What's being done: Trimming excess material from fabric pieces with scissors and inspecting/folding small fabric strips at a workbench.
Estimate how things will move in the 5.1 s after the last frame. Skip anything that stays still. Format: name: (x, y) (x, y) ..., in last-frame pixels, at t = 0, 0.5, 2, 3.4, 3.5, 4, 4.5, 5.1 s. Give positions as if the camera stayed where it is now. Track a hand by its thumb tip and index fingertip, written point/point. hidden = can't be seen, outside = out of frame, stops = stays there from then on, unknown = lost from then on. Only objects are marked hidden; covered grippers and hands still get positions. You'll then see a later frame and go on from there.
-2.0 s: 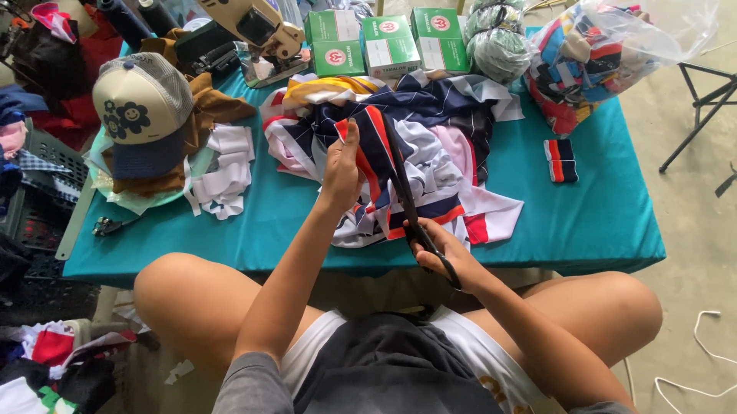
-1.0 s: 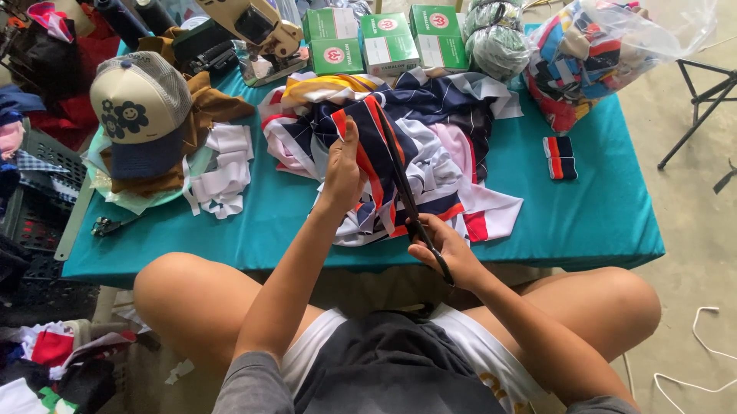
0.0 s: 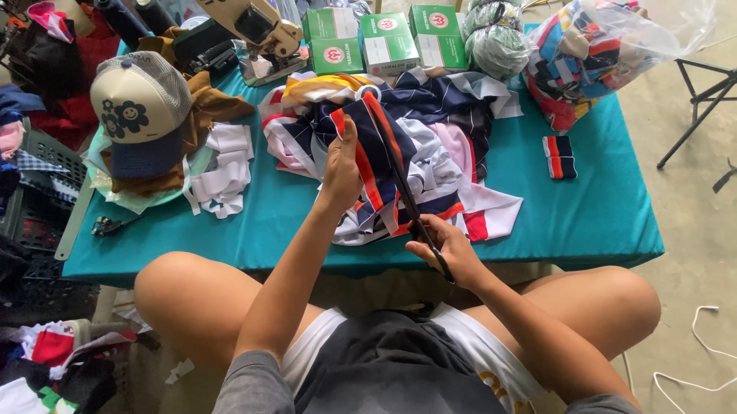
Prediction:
large black scissors: (410, 207) (410, 208) (424, 201) (408, 214) (408, 213) (422, 204) (421, 199) (420, 197)
navy, orange and white fabric strip: (371, 147) (371, 148) (398, 158) (368, 162) (370, 161) (392, 162) stops
left hand: (347, 127)/(364, 146) (348, 124)/(366, 143) (393, 134)/(404, 162) (368, 129)/(370, 135) (364, 131)/(379, 136) (376, 149)/(400, 154) stops
right hand: (406, 245)/(405, 225) (406, 245)/(406, 228) (414, 237)/(413, 216) (415, 269)/(400, 228) (415, 271)/(399, 224) (421, 259)/(410, 214) (420, 254)/(412, 214) (419, 247)/(412, 216)

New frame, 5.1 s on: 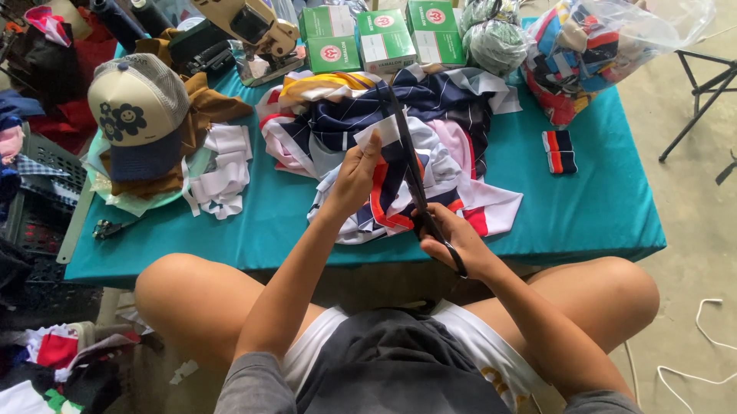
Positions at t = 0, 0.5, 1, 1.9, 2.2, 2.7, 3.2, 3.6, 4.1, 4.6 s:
large black scissors: (419, 195) (417, 196) (417, 193) (422, 194) (421, 194) (422, 193) (425, 190) (498, 169) (532, 167) (530, 175)
navy, orange and white fabric strip: (388, 159) (386, 158) (385, 159) (386, 159) (386, 158) (391, 164) (397, 181) (384, 172) (385, 177) (412, 186)
left hand: (371, 146)/(396, 147) (366, 141)/(393, 142) (368, 140)/(395, 144) (367, 142)/(392, 154) (366, 135)/(394, 150) (380, 141)/(407, 142) (390, 157)/(408, 152) (392, 144)/(403, 162) (400, 162)/(387, 182) (422, 184)/(438, 171)
right hand: (418, 246)/(411, 214) (417, 248)/(411, 212) (414, 240)/(411, 214) (416, 236)/(415, 216) (416, 235)/(415, 216) (418, 244)/(416, 219) (422, 229)/(419, 220) (475, 190)/(494, 184) (514, 183)/(539, 183) (409, 208)/(410, 197)

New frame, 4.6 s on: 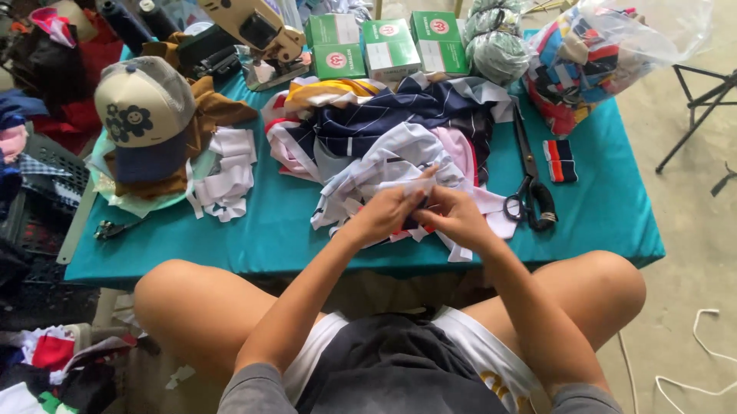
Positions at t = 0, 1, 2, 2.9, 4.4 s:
navy, orange and white fabric strip: (415, 193) (477, 159) (406, 97) (405, 175) (395, 172)
left hand: (425, 191)/(440, 179) (339, 185)/(338, 174) (328, 146)/(327, 141) (398, 197)/(397, 208) (404, 172)/(390, 154)
right hand: (412, 215)/(413, 204) (648, 135)/(621, 134) (472, 71)/(478, 54) (405, 184)/(400, 185) (407, 186)/(414, 169)

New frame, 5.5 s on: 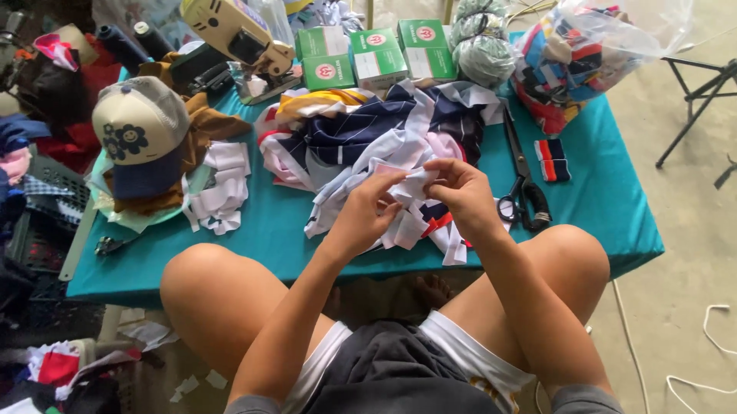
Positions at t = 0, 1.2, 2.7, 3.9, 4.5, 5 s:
navy, orange and white fabric strip: (402, 179) (398, 186) (397, 176) (435, 196) (396, 186) (392, 190)
left hand: (402, 205)/(411, 169) (381, 170)/(390, 214) (395, 172)/(398, 162) (421, 208)/(421, 169) (400, 175)/(400, 174) (394, 171)/(393, 173)
right hand: (427, 192)/(425, 163) (409, 177)/(408, 186) (400, 186)/(403, 183) (449, 195)/(434, 192) (408, 179)/(402, 183) (405, 176)/(403, 178)

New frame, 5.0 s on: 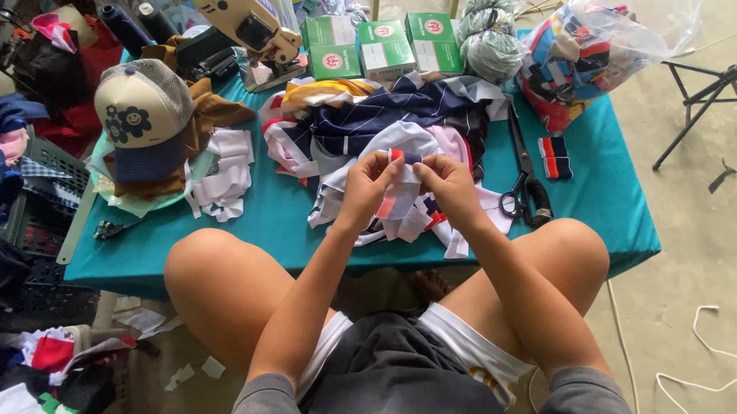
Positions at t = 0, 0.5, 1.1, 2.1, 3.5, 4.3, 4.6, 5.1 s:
left hand: (402, 160)/(401, 163) (402, 158)/(402, 160) (405, 159)/(402, 158) (409, 166)/(406, 161) (388, 166)/(406, 141) (402, 168)/(391, 149) (402, 166)/(386, 136) (403, 163)/(403, 169)
right hand: (413, 166)/(410, 168) (409, 169)/(406, 169) (410, 166)/(406, 169) (406, 179)/(413, 155) (431, 171)/(423, 174) (414, 171)/(409, 171) stops

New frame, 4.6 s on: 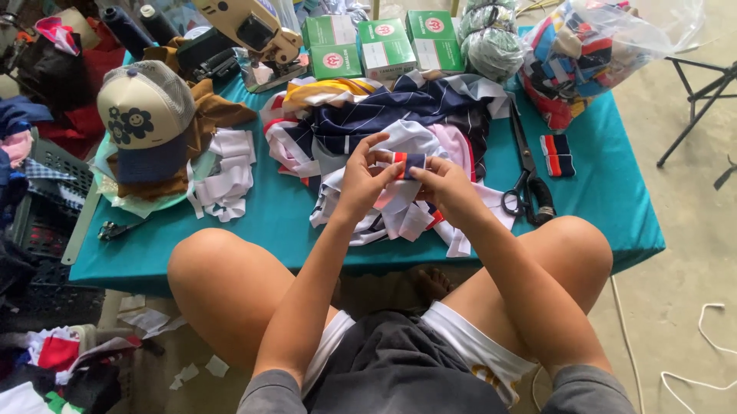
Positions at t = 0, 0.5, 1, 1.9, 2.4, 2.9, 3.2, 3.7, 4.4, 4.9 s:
left hand: (402, 165)/(387, 135) (404, 162)/(404, 167) (395, 148)/(402, 167) (407, 168)/(403, 158) (389, 161)/(399, 157) (392, 152)/(399, 165) (406, 166)/(403, 161) (408, 169)/(411, 157) (407, 173)/(404, 134) (405, 165)/(392, 132)
right hand: (408, 168)/(407, 166) (413, 168)/(406, 166) (412, 168)/(407, 166) (412, 167)/(406, 163) (416, 170)/(410, 161) (413, 170)/(406, 164) (413, 171)/(408, 164) (412, 172)/(411, 150) (425, 168)/(411, 162) (415, 167)/(409, 167)

